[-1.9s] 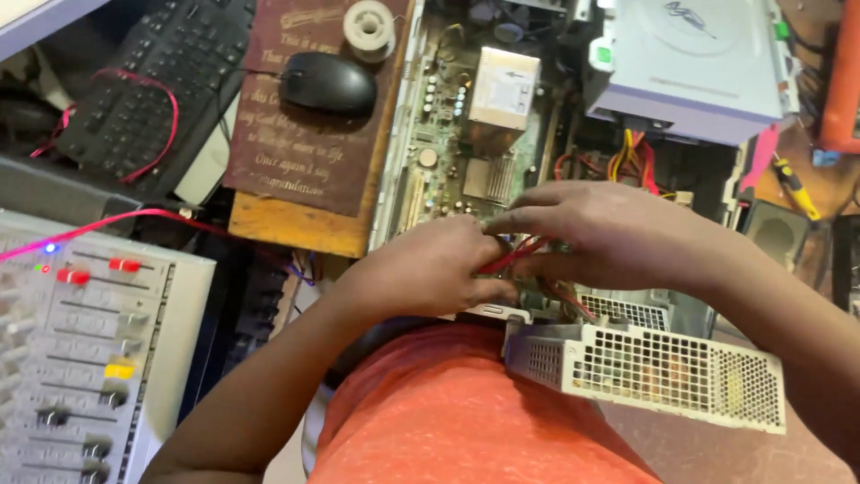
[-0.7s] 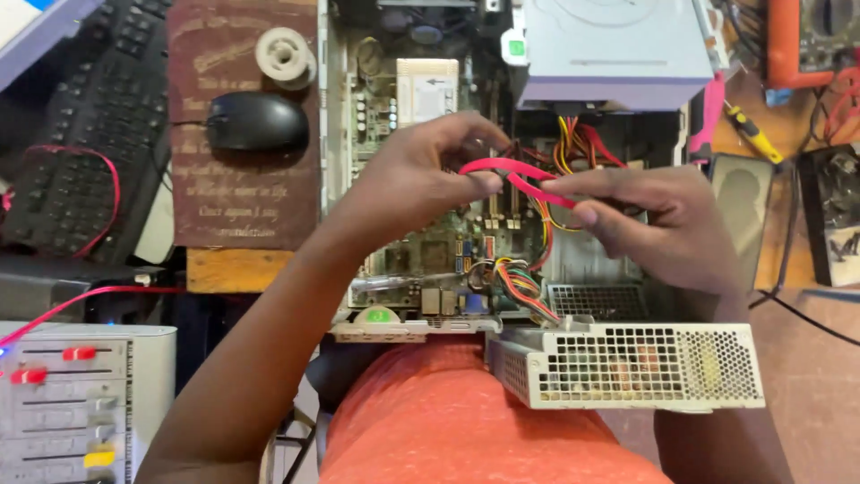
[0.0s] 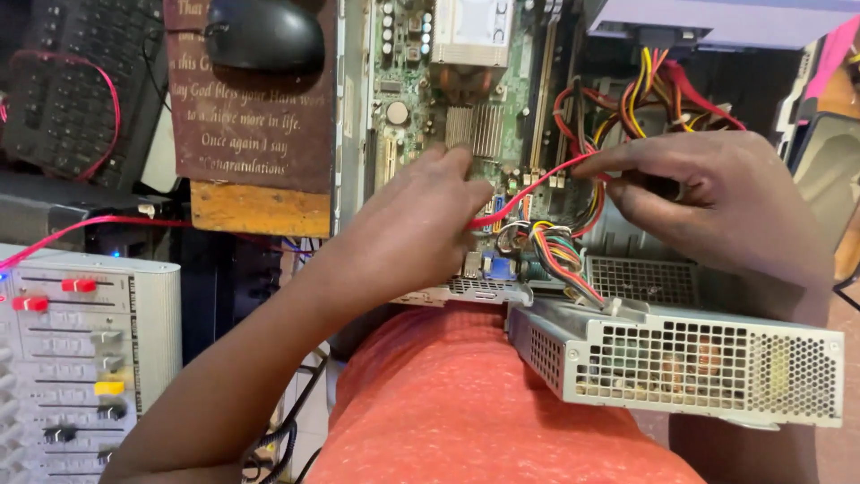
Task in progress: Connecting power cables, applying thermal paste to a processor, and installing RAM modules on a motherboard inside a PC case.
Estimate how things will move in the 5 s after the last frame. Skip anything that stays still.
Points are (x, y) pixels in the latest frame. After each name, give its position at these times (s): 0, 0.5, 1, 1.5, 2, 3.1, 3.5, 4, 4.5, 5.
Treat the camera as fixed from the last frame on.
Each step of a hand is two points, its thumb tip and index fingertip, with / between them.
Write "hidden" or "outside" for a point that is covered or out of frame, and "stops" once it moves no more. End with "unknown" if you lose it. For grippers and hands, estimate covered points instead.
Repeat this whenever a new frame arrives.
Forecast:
short red SATA cable: (535, 186) (539, 162) (534, 163) (536, 173) (539, 174) (555, 191) (550, 188) (553, 186) (514, 178) (511, 168)
long red SATA cable: (699, 101) (699, 101) (699, 101) (699, 101) (699, 101) (699, 101) (699, 101) (582, 222) (550, 193) (518, 209)
left hand: (457, 230)/(462, 234) (465, 229)/(468, 227) (463, 232)/(460, 229) (464, 228)/(464, 235) (461, 231)/(462, 233) (459, 238)/(487, 236) (451, 233)/(477, 234) (458, 226)/(467, 233) (481, 247)/(487, 230) (485, 220)/(500, 235)
right hand: (616, 190)/(578, 175) (604, 194)/(579, 181) (599, 195)/(572, 181) (596, 192)/(571, 181) (595, 194)/(571, 181) (608, 199)/(576, 188) (608, 201)/(575, 186) (626, 231)/(563, 217) (536, 218)/(522, 201) (525, 220)/(509, 206)

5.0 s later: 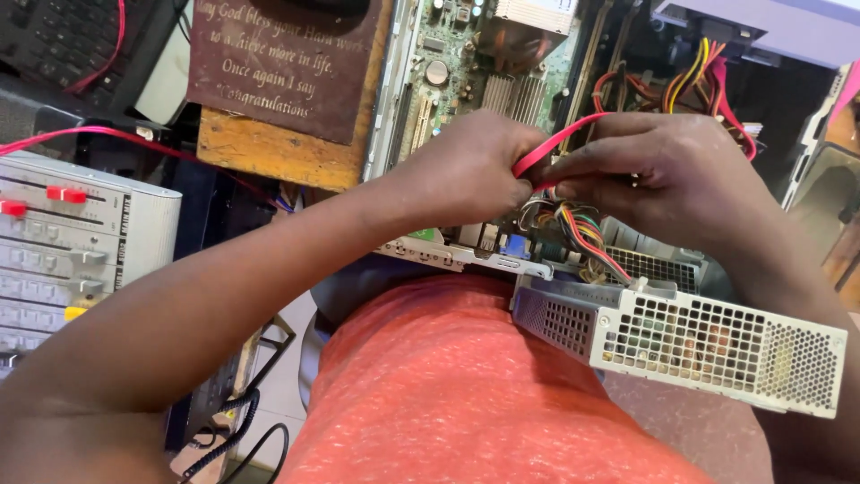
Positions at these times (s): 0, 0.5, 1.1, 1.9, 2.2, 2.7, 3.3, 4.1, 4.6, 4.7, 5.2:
short red SATA cable: (558, 137) (564, 136) (562, 141) (556, 146) (561, 148) (605, 177) (608, 182) (604, 167) (599, 169) (598, 170) (577, 177)
long red SATA cable: (548, 186) (546, 188) (541, 190) (541, 201) (549, 199) (671, 175) (662, 172) (687, 167) (684, 169) (685, 169) (634, 162)
clear tester screwdriver: hidden hidden hidden hidden hidden hidden hidden (476, 203) (479, 184) (476, 133) (531, 58)
left hand: (520, 189)/(535, 203) (527, 199)/(535, 212) (516, 191)/(517, 200) (516, 205)/(536, 195) (524, 211)/(555, 200) (519, 209)/(539, 218) (504, 215)/(531, 206) (427, 184)/(436, 199) (433, 168)/(454, 179) (444, 135)/(465, 120) (560, 75)/(552, 37)
right hand: (565, 191)/(550, 175) (566, 190)/(545, 179) (562, 196)/(549, 183) (562, 198)/(548, 190) (576, 195)/(555, 188) (685, 124)/(665, 124) (674, 135)/(659, 128) (666, 115)/(663, 104) (669, 116)/(660, 106) (666, 116)/(659, 106) (570, 152)/(541, 62)

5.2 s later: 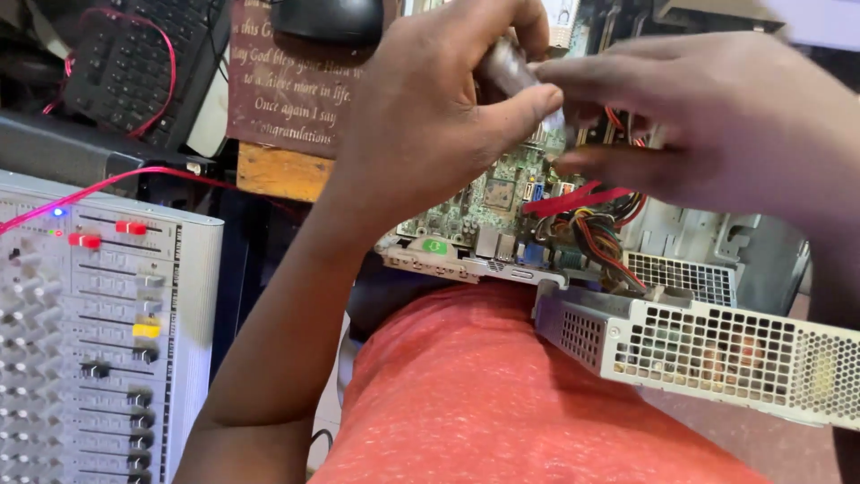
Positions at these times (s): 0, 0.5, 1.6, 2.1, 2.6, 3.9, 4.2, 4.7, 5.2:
clear tester screwdriver: (521, 81) (603, 46) (628, 23) (627, 20) (573, 93) (532, 76) (528, 85) (528, 76) (533, 86)
left hand: (546, 98)/(532, 65) (408, 90)/(382, 26) (420, 106)/(392, 36) (425, 108)/(389, 36) (440, 128)/(450, 113) (400, 78)/(427, 1) (407, 75)/outside (407, 85)/(436, 32) (435, 106)/(444, 103)
right hand: (572, 165)/(537, 81) (551, 119)/(548, 95) (583, 67)/(576, 46) (587, 67)/(580, 52) (535, 128)/(522, 95) (513, 96)/(506, 70) (514, 102)/(509, 70) (507, 88)/(509, 68) (509, 102)/(502, 77)

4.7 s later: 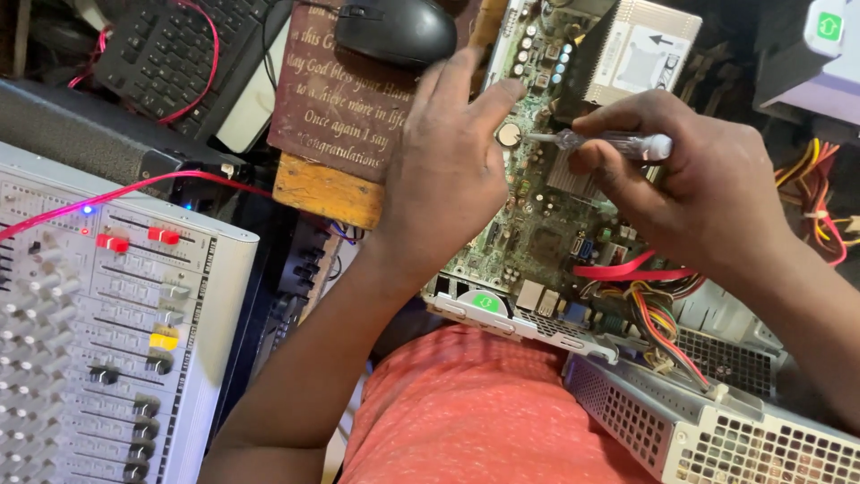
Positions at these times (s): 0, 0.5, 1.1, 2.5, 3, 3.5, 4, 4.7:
clear tester screwdriver: (607, 144) (613, 156) (592, 161) (645, 151) (642, 156) (644, 153) (698, 135) (773, 120)
left hand: (476, 131)/(517, 83) (496, 151)/(505, 148) (488, 126)/(554, 92) (471, 144)/(486, 145) (462, 146)/(506, 114) (449, 139)/(475, 165) (513, 109)/(562, 91) outside
right hand: (584, 153)/(586, 130) (585, 168)/(581, 141) (578, 177)/(569, 144) (611, 163)/(614, 145) (615, 167)/(616, 151) (618, 165)/(622, 144) (653, 123)/(692, 154) (728, 105)/(761, 153)

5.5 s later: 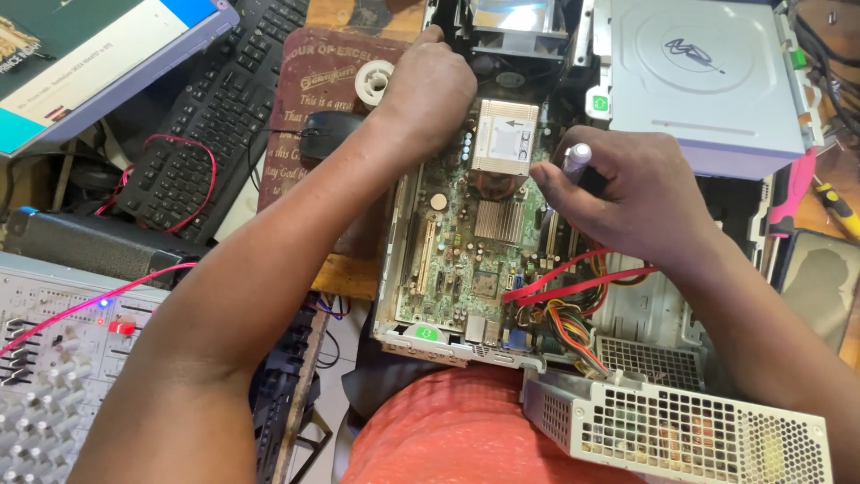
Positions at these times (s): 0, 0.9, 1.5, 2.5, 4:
clear tester screwdriver: (567, 172) (573, 169) (569, 175) (492, 195) (506, 205)
silver coin cell battery: hidden hidden (433, 118) (469, 78) (469, 60)
left hand: (437, 91)/(446, 108) (421, 53)/(385, 69) (409, 113)/(432, 100) (503, 84)/(500, 77) (460, 79)/(469, 63)
right hand: (538, 168)/(582, 191) (540, 168)/(585, 188) (533, 172)/(570, 190) (503, 230)/(537, 212) (522, 49)/outside

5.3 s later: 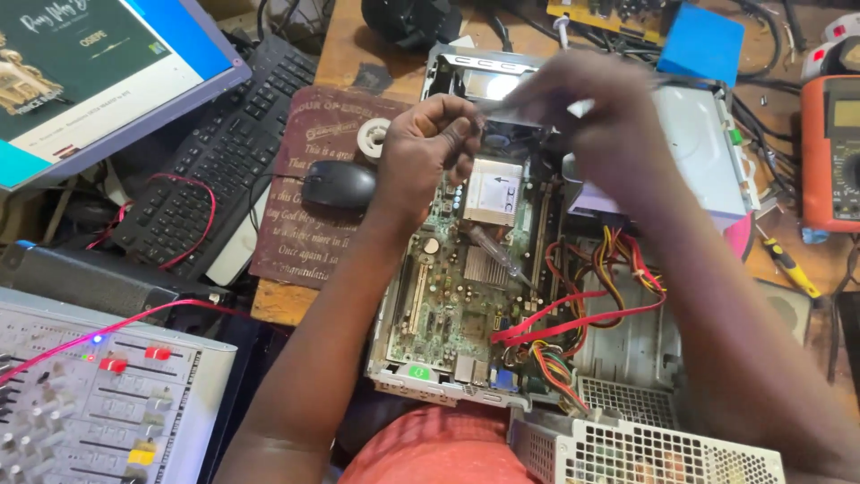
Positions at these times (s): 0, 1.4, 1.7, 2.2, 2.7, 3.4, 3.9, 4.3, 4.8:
pink-handled brush: (551, 134) (482, 166) hidden hidden hidden hidden hidden hidden (523, 126)
left hand: (466, 125)/(478, 123) (420, 73)/(431, 88) (425, 93)/(436, 112) (424, 95)/(434, 112) (424, 94)/(434, 110) (429, 93)/(436, 109) (434, 94)/(439, 110) (440, 96)/(444, 112) (443, 106)/(426, 128)
right hand: (554, 128)/(512, 100) (490, 161)/(470, 148) (497, 152)/(470, 147) (469, 146)/(457, 146) (473, 150)/(465, 150) (463, 147)/(481, 150) (467, 142)/(461, 142) (470, 141)/(466, 149) (552, 137)/(532, 139)

